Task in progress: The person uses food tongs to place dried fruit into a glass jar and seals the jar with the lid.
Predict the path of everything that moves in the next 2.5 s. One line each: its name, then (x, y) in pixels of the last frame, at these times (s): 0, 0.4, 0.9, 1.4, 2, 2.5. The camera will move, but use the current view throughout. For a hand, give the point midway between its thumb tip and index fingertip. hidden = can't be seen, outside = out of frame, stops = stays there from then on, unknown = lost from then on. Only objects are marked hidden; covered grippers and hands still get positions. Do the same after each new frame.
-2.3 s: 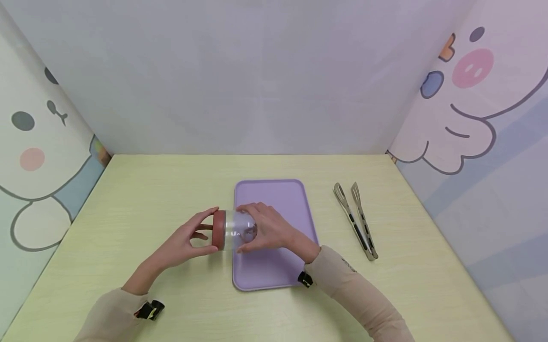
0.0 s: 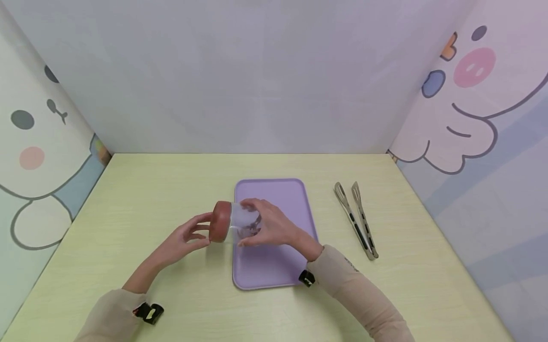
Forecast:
clear jar with reddish-brown lid: (234, 222) (231, 220) (229, 216) (224, 225) (208, 223) (203, 219)
left hand: (209, 230) (210, 230) (207, 220) (202, 225) (187, 220) (182, 215)
right hand: (239, 225) (234, 221) (233, 215) (231, 218) (218, 217) (211, 213)

